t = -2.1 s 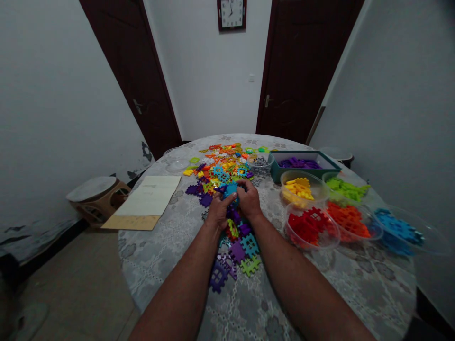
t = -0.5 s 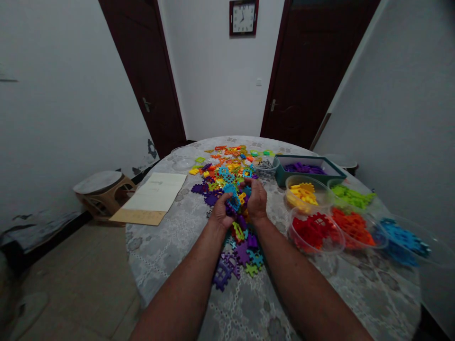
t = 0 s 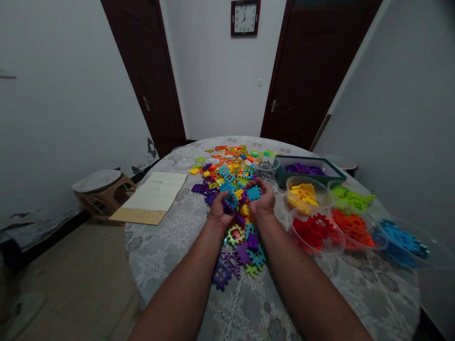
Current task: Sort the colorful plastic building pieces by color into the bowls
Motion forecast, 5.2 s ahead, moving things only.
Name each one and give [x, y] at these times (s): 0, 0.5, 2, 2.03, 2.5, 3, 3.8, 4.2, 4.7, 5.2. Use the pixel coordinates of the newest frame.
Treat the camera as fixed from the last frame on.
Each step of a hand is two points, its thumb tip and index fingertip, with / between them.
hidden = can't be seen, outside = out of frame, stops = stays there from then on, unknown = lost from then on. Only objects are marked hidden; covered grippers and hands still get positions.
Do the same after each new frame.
handful of mixed plastic pieces: [230, 200] [223, 192] [239, 207] stops
blue square plastic piece: [254, 193] [248, 191] [268, 207] [269, 207] [268, 209] [272, 215] [405, 227] hidden hidden hidden
left hand: [231, 191]/[232, 187] [226, 186]/[227, 179] [239, 199]/[241, 193] [239, 199]/[241, 194] [239, 199]/[239, 196] [240, 198]/[239, 195] [242, 199]/[239, 192] [240, 199]/[238, 190] [240, 196]/[237, 193] [239, 195]/[238, 192]
right hand: [262, 183]/[258, 180] [252, 184]/[257, 176] [259, 206]/[258, 197] [259, 206]/[258, 197] [259, 210]/[255, 201] [269, 219]/[262, 203] [418, 217]/[416, 211] [441, 227]/[425, 215] [371, 229]/[357, 219] [267, 234]/[252, 218]

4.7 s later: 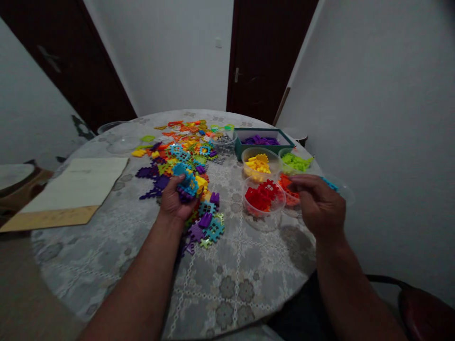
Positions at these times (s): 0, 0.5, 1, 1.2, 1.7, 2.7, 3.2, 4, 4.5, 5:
handful of mixed plastic pieces: [188, 185] [186, 185] [188, 185] [192, 186] [198, 189] [206, 193] stops
small purple plastic piece: hidden hidden [214, 204] [233, 170] hidden hidden hidden hidden hidden hidden
solid blue plastic gear: [181, 170] [178, 170] [179, 170] [181, 171] [193, 173] [228, 163] [322, 184] hidden hidden hidden
blue toothed plastic piece: hidden hidden hidden hidden hidden [208, 189] [210, 188] [216, 189] [240, 178] [327, 184]
left hand: [186, 176]/[184, 174] [184, 176]/[185, 173] [188, 176]/[186, 174] [190, 177]/[186, 174] [201, 178]/[199, 173] [210, 185]/[206, 176] [212, 185]/[206, 179] [213, 185]/[207, 180] [209, 181]/[204, 178] [209, 183]/[205, 178]
right hand: [300, 189]/[290, 181] [219, 210]/[204, 198] [220, 208]/[212, 205] [238, 172]/[230, 169] [210, 172]/[207, 160] [234, 165]/[235, 162] [336, 177]/[334, 173] [215, 203]/[207, 196] [250, 185]/[242, 179] [343, 186]/[340, 179]

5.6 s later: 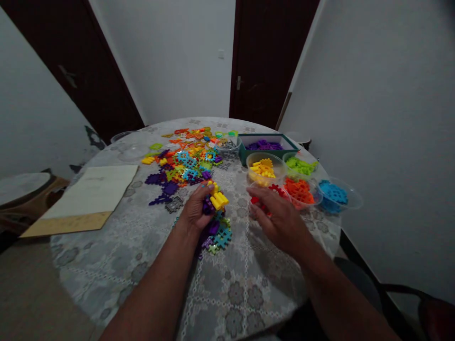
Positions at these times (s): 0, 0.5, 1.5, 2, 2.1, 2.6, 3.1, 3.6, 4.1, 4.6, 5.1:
handful of mixed plastic pieces: [214, 201] [216, 203] [214, 209] [214, 205] [215, 206] [218, 207] [211, 202] [212, 201] [221, 208] [220, 204] [214, 205]
small yellow plastic piece: [213, 188] [217, 190] [224, 191] hidden hidden hidden hidden hidden hidden hidden hidden
light blue ring gear: hidden hidden hidden [212, 197] [214, 197] [230, 186] [338, 177] hidden hidden hidden hidden
purple plastic piece: hidden hidden hidden hidden hidden hidden hidden hidden [221, 211] [218, 208] [260, 143]
small green plastic piece: hidden hidden hidden hidden hidden [224, 207] [213, 197] [215, 195] [214, 197] stops
left hand: [217, 186]/[213, 184] [219, 187]/[215, 186] [222, 188]/[224, 191] [210, 182]/[221, 189] [212, 182]/[223, 189] [221, 186]/[226, 188] [215, 187]/[216, 188] [211, 181]/[215, 186] [222, 185]/[224, 191] [221, 183]/[223, 192] [213, 181]/[217, 189]
right hand: [256, 208]/[246, 193] [229, 212]/[221, 198] [225, 196]/[222, 188] [258, 160]/[260, 151] [238, 180]/[236, 172] [238, 186]/[232, 180] [351, 180]/[347, 174] [337, 177]/[328, 170] [231, 221]/[220, 210] [229, 215]/[219, 212] [264, 146]/[259, 139]

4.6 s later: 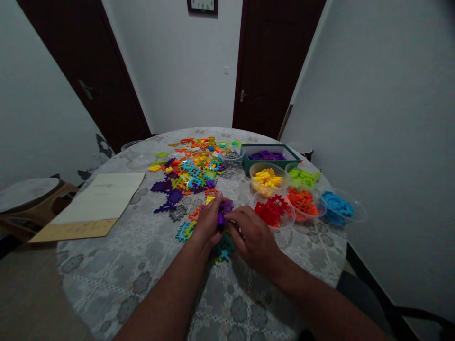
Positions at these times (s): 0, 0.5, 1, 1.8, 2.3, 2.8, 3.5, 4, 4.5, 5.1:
handful of mixed plastic pieces: [223, 213] [218, 215] [218, 215] [223, 220] [220, 218] [219, 219] [219, 225] [216, 220] hidden hidden
purple plastic piece: [222, 218] [263, 154] hidden hidden hidden hidden hidden hidden hidden hidden
small green plastic piece: [217, 207] [216, 208] [222, 211] [256, 190] [276, 178] [293, 182] hidden hidden hidden hidden
purple plastic block: hidden hidden hidden hidden hidden [229, 205] [262, 197] [315, 193] [296, 197] [274, 158]
purple plastic block: hidden hidden hidden hidden hidden hidden hidden hidden [209, 207] [221, 199]
left hand: [225, 192]/[227, 202] [218, 190]/[221, 199] [215, 188]/[221, 198] [230, 195]/[230, 202] [227, 198]/[228, 202] [232, 210]/[231, 200] [235, 200]/[233, 199] [223, 193]/[226, 198] [196, 192]/[208, 194] [221, 202]/[217, 193]
right hand: [233, 225]/[223, 221] [266, 156]/[262, 150] [226, 213]/[217, 202] [230, 214]/[225, 207] [277, 181]/[276, 178] [299, 181]/[293, 179] [268, 197]/[264, 194] [320, 195]/[319, 193] [301, 199]/[299, 196] [277, 162]/[276, 158]

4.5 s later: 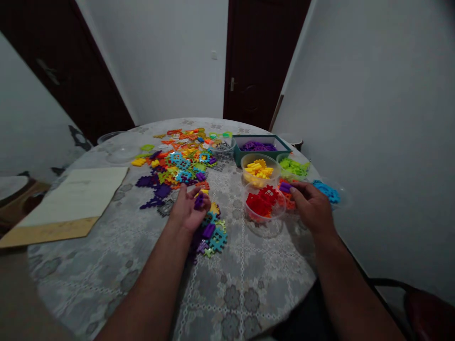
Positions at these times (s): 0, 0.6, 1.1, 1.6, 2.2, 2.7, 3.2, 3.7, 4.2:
purple plastic block: [286, 188] [264, 149] hidden hidden hidden hidden hidden hidden hidden
purple plastic block: [199, 201] [211, 192] [220, 194] [245, 155] hidden hidden hidden hidden hidden
bunch of colorful plastic tiles and gears: [210, 235] [210, 235] [210, 235] [210, 235] [196, 234] [191, 232] [195, 221] [197, 211] [203, 204]
left hand: [185, 187]/[197, 189] [211, 195]/[207, 187] [224, 197]/[220, 193] [210, 186]/[207, 190] [169, 181]/[168, 181] [186, 276]/[174, 230] [193, 245]/[186, 215] [193, 218]/[186, 204] [196, 204]/[199, 200]
right hand: [290, 188]/[289, 186] [268, 153]/[266, 149] [226, 196]/[220, 190] [247, 156]/[247, 154] [201, 270]/[207, 220] [194, 251]/[201, 211] [197, 237]/[199, 207] [200, 223]/[205, 205] [204, 204]/[203, 202]

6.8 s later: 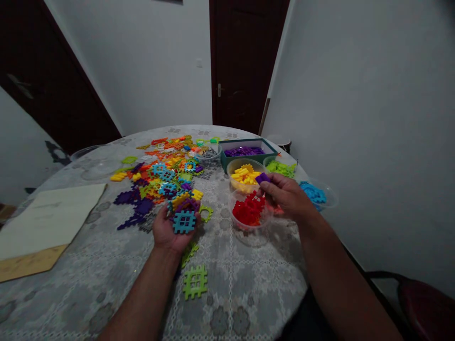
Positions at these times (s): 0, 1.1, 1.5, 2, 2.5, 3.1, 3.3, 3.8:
bunch of colorful plastic tiles and gears: [184, 212] [195, 216] stops
light blue lattice tile: hidden [195, 197] [201, 196] [226, 182] [267, 176] [264, 186] [263, 187] [313, 179]
left hand: [171, 204]/[185, 196] [182, 202]/[197, 203] [187, 201]/[201, 201] [186, 201]/[201, 204] [188, 202]/[201, 202] stops
right hand: [260, 185]/[259, 187] [234, 164]/[231, 161] [204, 197]/[200, 198] [228, 181]/[233, 184] [269, 176]/[274, 180] [270, 188]/[265, 182] [270, 191]/[264, 181] [322, 182]/[316, 173]

